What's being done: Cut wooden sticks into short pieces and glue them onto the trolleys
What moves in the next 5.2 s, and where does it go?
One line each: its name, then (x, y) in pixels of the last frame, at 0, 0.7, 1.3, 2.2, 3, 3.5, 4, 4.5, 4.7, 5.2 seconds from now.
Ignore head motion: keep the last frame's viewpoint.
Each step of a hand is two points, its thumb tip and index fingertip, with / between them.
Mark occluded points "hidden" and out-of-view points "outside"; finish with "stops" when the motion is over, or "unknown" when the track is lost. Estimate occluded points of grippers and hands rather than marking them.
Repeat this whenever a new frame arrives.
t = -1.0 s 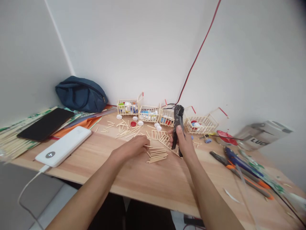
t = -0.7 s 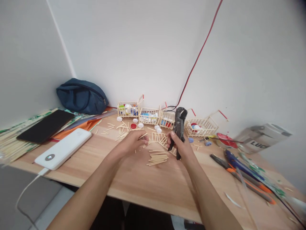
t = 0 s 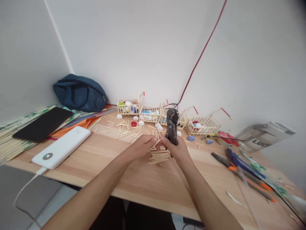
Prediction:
black cutting pliers: (172, 126) (167, 128) (167, 129) (171, 129) (174, 126) (185, 125) (186, 126) (186, 126) (186, 126) (170, 129)
thin wooden stick: (156, 142) (154, 143) (146, 154) (159, 135) (159, 140) (164, 137) (161, 137) (161, 136) (161, 136) (148, 131)
short wooden stick: (156, 144) (154, 144) (154, 149) (160, 135) (161, 140) (165, 137) (164, 136) (165, 136) (165, 136) (158, 145)
left hand: (160, 138)/(160, 150) (158, 139)/(158, 144) (160, 138)/(154, 137) (158, 139)/(158, 145) (159, 143)/(159, 148) (157, 141)/(155, 142) (154, 140)/(155, 141) (154, 140)/(155, 142) (153, 139)/(154, 142) (144, 134)/(146, 135)
right hand: (162, 136)/(163, 141) (160, 137)/(160, 140) (159, 138)/(159, 139) (164, 135)/(163, 134) (165, 135)/(168, 141) (172, 131)/(173, 136) (173, 131)/(173, 134) (172, 131)/(172, 135) (172, 131)/(172, 135) (166, 141)/(167, 143)

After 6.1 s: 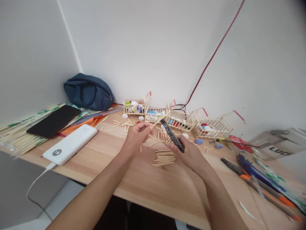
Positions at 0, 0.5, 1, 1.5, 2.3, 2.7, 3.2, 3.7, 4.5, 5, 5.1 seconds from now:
black cutting pliers: (172, 135) (163, 136) (163, 136) (163, 136) (162, 137) (161, 138) (171, 158) (164, 165) (213, 160) stops
thin wooden stick: (156, 123) (159, 125) (157, 127) (156, 128) (156, 130) (155, 132) (161, 151) (155, 158) hidden hidden hidden
left hand: (154, 126)/(154, 129) (155, 130)/(155, 133) (156, 131)/(154, 131) (157, 131)/(155, 133) (158, 131)/(154, 134) (157, 133)/(153, 135) (164, 153)/(161, 156) (155, 159)/(154, 168) (123, 123)/(126, 123) unknown
right hand: (169, 143)/(173, 143) (162, 145)/(168, 142) (161, 145)/(168, 143) (160, 146)/(169, 147) (160, 146)/(169, 152) (160, 146)/(168, 154) (169, 166)/(176, 181) (163, 172)/(176, 193) (218, 159)/(198, 163) (217, 158)/(200, 162) (215, 157)/(199, 162)

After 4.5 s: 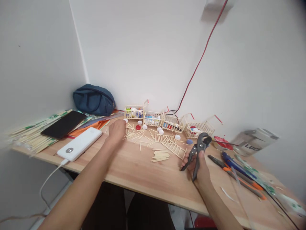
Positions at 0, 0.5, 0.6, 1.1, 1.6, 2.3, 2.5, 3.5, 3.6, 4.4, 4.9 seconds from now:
black cutting pliers: (198, 151) (198, 151) (198, 150) (197, 149) (196, 147) (196, 147) (196, 147) (196, 147) (196, 147) (211, 148) (206, 156)
right hand: (201, 150)/(187, 156) (200, 150)/(189, 155) (199, 149)/(188, 155) (200, 148)/(189, 152) (199, 147)/(187, 153) (200, 147)/(187, 152) (199, 147)/(187, 152) (199, 147)/(187, 152) (199, 147)/(187, 152) (215, 149)/(199, 152) (204, 161)/(211, 172)

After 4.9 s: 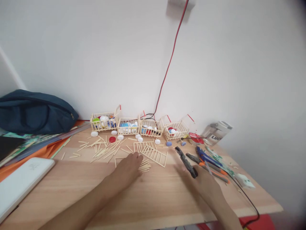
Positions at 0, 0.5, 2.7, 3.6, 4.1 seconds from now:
black cutting pliers: (185, 161) (182, 163) (185, 167) stops
left hand: (137, 172)/(142, 166) (137, 170)/(141, 165) (141, 168)/(141, 168) stops
right hand: (184, 166)/(191, 175) (179, 168)/(190, 168) (211, 129)/(207, 129) unknown

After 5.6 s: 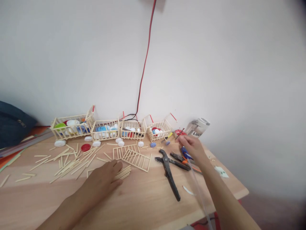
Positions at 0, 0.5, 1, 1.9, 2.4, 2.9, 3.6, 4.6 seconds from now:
stick trolley with blue wheels: (160, 131) (160, 131) (160, 131) (166, 127) (174, 125) (184, 120) (184, 112) (181, 117)

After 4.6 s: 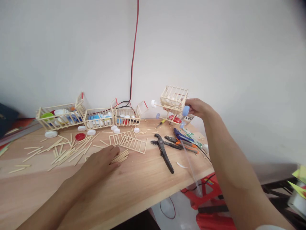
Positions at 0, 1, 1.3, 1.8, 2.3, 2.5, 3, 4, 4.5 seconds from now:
stick trolley with blue wheels: (174, 100) (162, 114) (157, 115) (154, 116) stops
left hand: (117, 162)/(116, 160) (118, 162)/(117, 160) (117, 162)/(116, 160) (117, 163)/(117, 160) (117, 163)/(117, 159) (117, 163)/(117, 160) (118, 163)/(116, 160) (115, 164)/(114, 161) (113, 166)/(113, 163)
right hand: (180, 103)/(188, 104) (173, 108)/(174, 114) (169, 109)/(170, 115) (166, 111)/(167, 116) (165, 112)/(166, 117) (164, 112)/(165, 116) (163, 112)/(165, 117) (167, 124)/(165, 127) (144, 140)/(142, 143)

